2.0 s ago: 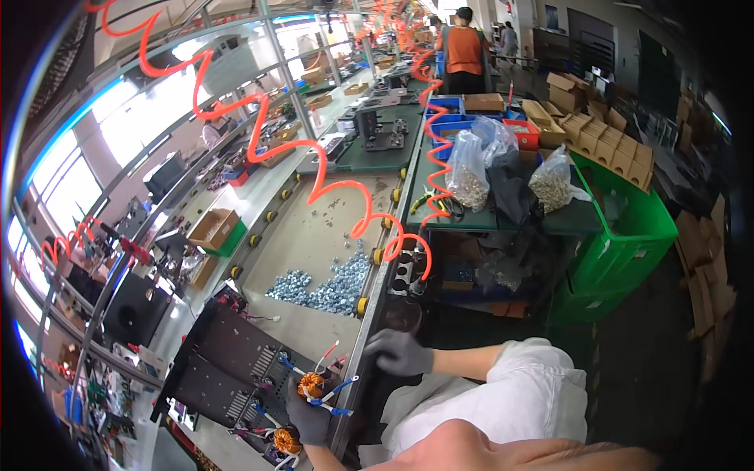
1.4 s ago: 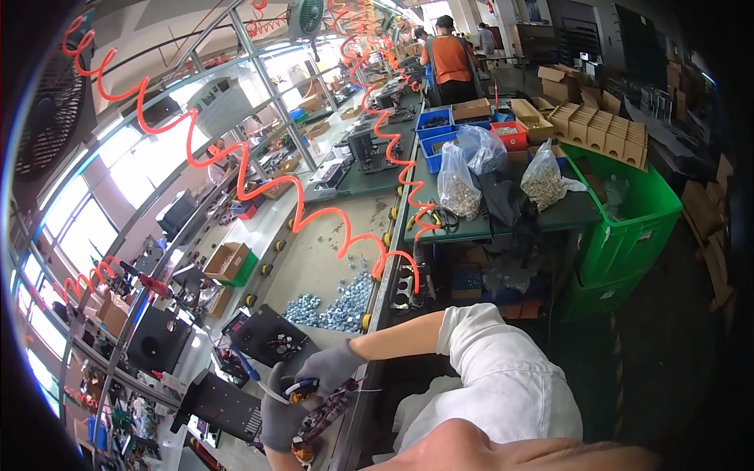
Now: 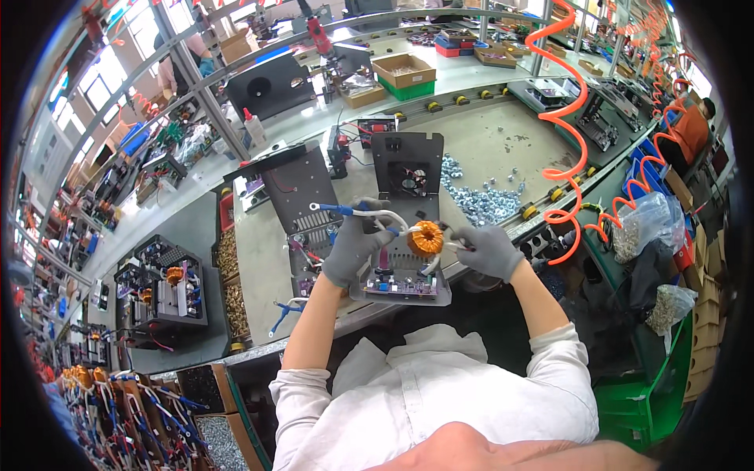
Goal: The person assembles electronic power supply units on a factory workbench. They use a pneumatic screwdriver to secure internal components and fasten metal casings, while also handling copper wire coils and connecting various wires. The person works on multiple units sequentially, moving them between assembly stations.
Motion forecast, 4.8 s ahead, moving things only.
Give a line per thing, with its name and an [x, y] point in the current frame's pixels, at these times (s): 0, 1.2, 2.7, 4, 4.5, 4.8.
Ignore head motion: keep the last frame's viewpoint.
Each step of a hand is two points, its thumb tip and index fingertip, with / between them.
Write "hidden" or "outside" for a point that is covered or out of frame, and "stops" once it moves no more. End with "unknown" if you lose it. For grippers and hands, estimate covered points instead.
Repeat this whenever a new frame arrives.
copper wire coil with blue-tipped leads: [425, 238] [412, 235] [402, 229] [416, 214] stops
copper wire coil with blue-tipped leads: [330, 285] [330, 285] [330, 285] [306, 285] [301, 266] [307, 264]
dark metal power supply chassis: [408, 224] [408, 224] [387, 216] [422, 203] stops
dark metal power supply chassis: [309, 218] [309, 218] [309, 218] [310, 251] [305, 256] [305, 256]
left hand: [392, 230]/[385, 206] [352, 202]/[354, 202] [282, 250]/[279, 242] [295, 326]/[270, 295] [304, 231]/[308, 216] [297, 299]/[301, 280]
right hand: [459, 253]/[456, 237] [408, 250]/[408, 223] [408, 258]/[412, 220] [319, 297]/[286, 256] [301, 280]/[303, 225] [316, 272]/[319, 212]

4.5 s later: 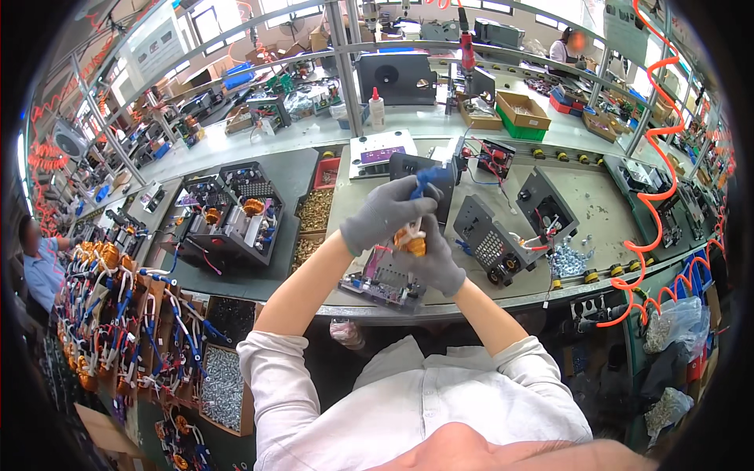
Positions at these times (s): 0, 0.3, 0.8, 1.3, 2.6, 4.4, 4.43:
copper wire coil with blue-tipped leads: [411, 241] [418, 242] [416, 254] [400, 254] [366, 230] stops
dark metal power supply chassis: [401, 241] [401, 241] [401, 241] [407, 243] [374, 222] stops
pneumatic screwdriver with orange hose: [588, 319] [588, 319] [588, 319] [588, 319] hidden [495, 314] [490, 314]
left hand: [427, 212]/[432, 201] [399, 269]/[409, 253] [379, 228]/[381, 226] [386, 306]/[368, 276] [348, 299]/[344, 293] [392, 281]/[393, 276] [397, 279]/[397, 274]
right hand: [396, 257]/[415, 209] [407, 256]/[434, 203] [434, 276]/[446, 271] [395, 264]/[397, 250] [436, 308]/[426, 291] [510, 328]/[484, 297] [501, 326]/[480, 293]

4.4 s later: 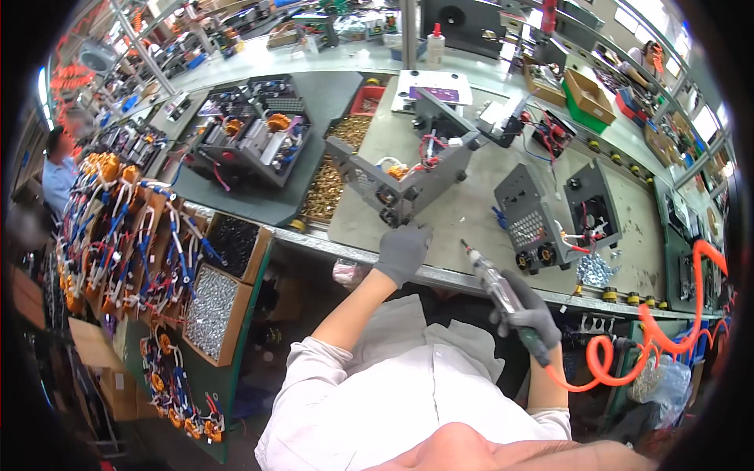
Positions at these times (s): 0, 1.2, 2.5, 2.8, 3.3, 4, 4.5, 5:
dark metal power supply chassis: [408, 162] [408, 162] [423, 162] stops
pneumatic screwdriver with orange hose: [507, 303] [484, 292] [475, 269] [493, 285] [489, 291] [492, 301] [478, 273] [475, 262]
left hand: [421, 232]/[422, 227] [435, 237]/[429, 242] [420, 143]/[401, 163] [384, 175]/[377, 164] [412, 234]/[428, 241] [426, 220]/[436, 230] [406, 154]/[396, 150] [398, 157]/[391, 162]
right hand: [516, 322]/[503, 275] [482, 321]/[473, 264] [462, 279]/[449, 239] [487, 290]/[467, 262] [483, 293]/[465, 267] [494, 316]/[469, 281] [470, 290]/[460, 241] [468, 279]/[457, 235]

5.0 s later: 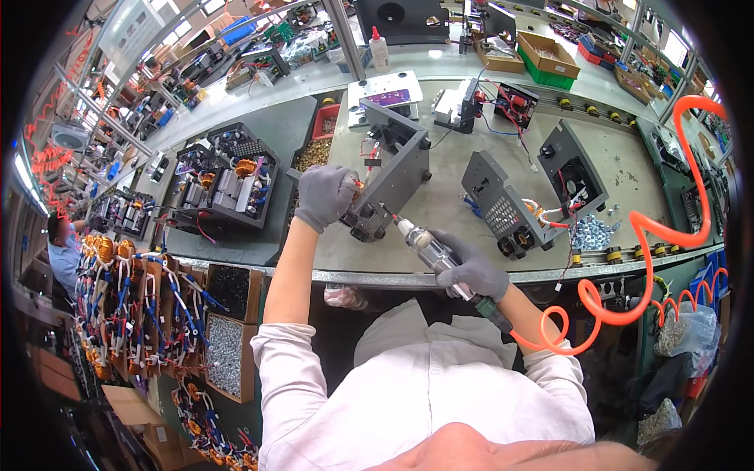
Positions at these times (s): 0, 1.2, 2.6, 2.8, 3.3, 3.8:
pneumatic screwdriver with orange hose: [445, 263] [484, 262] [487, 300] [491, 311] [506, 336] [523, 339]
left hand: [351, 178]/[349, 182] [398, 232]/[404, 227] [426, 206]/[442, 213] [427, 213]/[444, 220] [493, 246]/[485, 259] [515, 236]/[511, 255]
right hand: [444, 281]/[429, 236] [484, 245]/[474, 244] [493, 297]/[471, 277] [502, 319]/[475, 283] [498, 354]/[491, 301] [516, 368]/[513, 308]

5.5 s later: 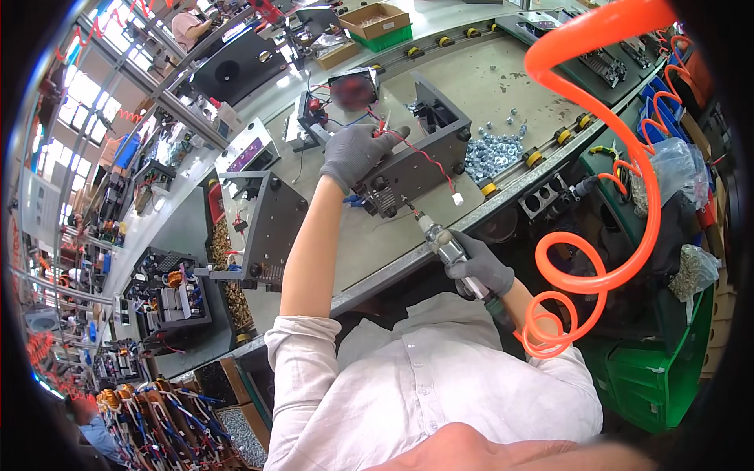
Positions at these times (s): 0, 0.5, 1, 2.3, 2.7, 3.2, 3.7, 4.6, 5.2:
dark metal power supply chassis: [408, 151] [406, 152] [387, 150] [387, 150] [387, 150] [387, 150] [387, 150] [400, 146] [401, 144]
pneumatic screwdriver with orange hose: [457, 259] [454, 264] [427, 284] [394, 284] [396, 298] [407, 311] [420, 304] [457, 255] [499, 276]
left hand: [406, 133]/[378, 154] [412, 137]/[387, 146] [340, 232]/[328, 213] [244, 437]/[241, 436] [224, 398]/[229, 393] [314, 263]/[330, 252] [330, 246]/[350, 241] [378, 138]/[371, 152] [405, 183]/[398, 167]
right hand: [454, 273]/[438, 242] [445, 264]/[433, 236] [426, 272]/[411, 271] [406, 257]/[387, 269] [405, 277]/[384, 279] [430, 319]/[394, 291] [435, 317]/[401, 285] [451, 259]/[434, 226] [501, 279]/[468, 251]

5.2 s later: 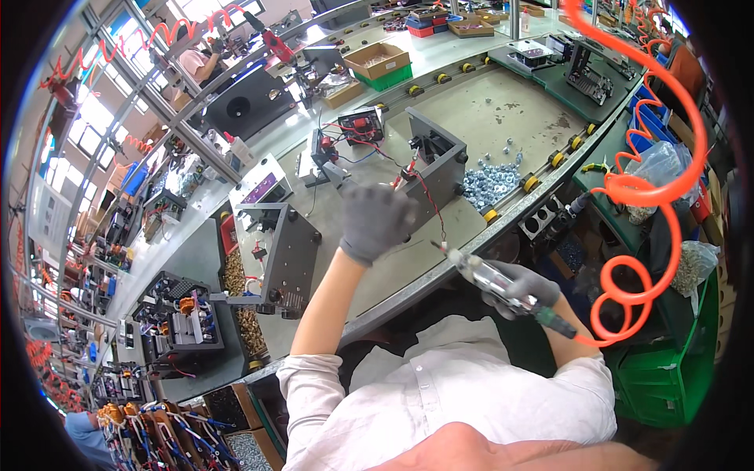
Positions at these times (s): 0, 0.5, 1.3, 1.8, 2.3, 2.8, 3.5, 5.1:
copper wire coil with blue-tipped leads: hidden [384, 190] [410, 254] [424, 197] [415, 200] [415, 200] [415, 200] hidden
copper wire coil with blue-tipped leads: [259, 285] [259, 285] [259, 285] [269, 296] [278, 306] [287, 315] [311, 259] [328, 250]
dark metal power supply chassis: [409, 177] [404, 183] [422, 228] [407, 217] [397, 207] stops
dark metal power supply chassis: [271, 261] [271, 261] [271, 261] [271, 261] [270, 264] [267, 297] [292, 289] [317, 273]
pneumatic screwdriver with orange hose: [507, 290] [556, 262] [545, 238] [545, 238] [545, 238] [545, 238] [545, 238] hidden
left hand: [414, 213]/[407, 199] [378, 174]/[371, 173] [383, 282]/[376, 270] [295, 265]/[278, 257] [266, 255]/[262, 247] [264, 323]/[265, 324] [254, 332]/[234, 327] [276, 294]/[275, 288]
right hand: [509, 293]/[475, 273] [555, 246]/[547, 257] [478, 183]/[456, 189] [407, 209]/[419, 217] [333, 282]/[329, 279] [326, 257]/[326, 250] [298, 313]/[292, 296] [337, 182]/[315, 148]

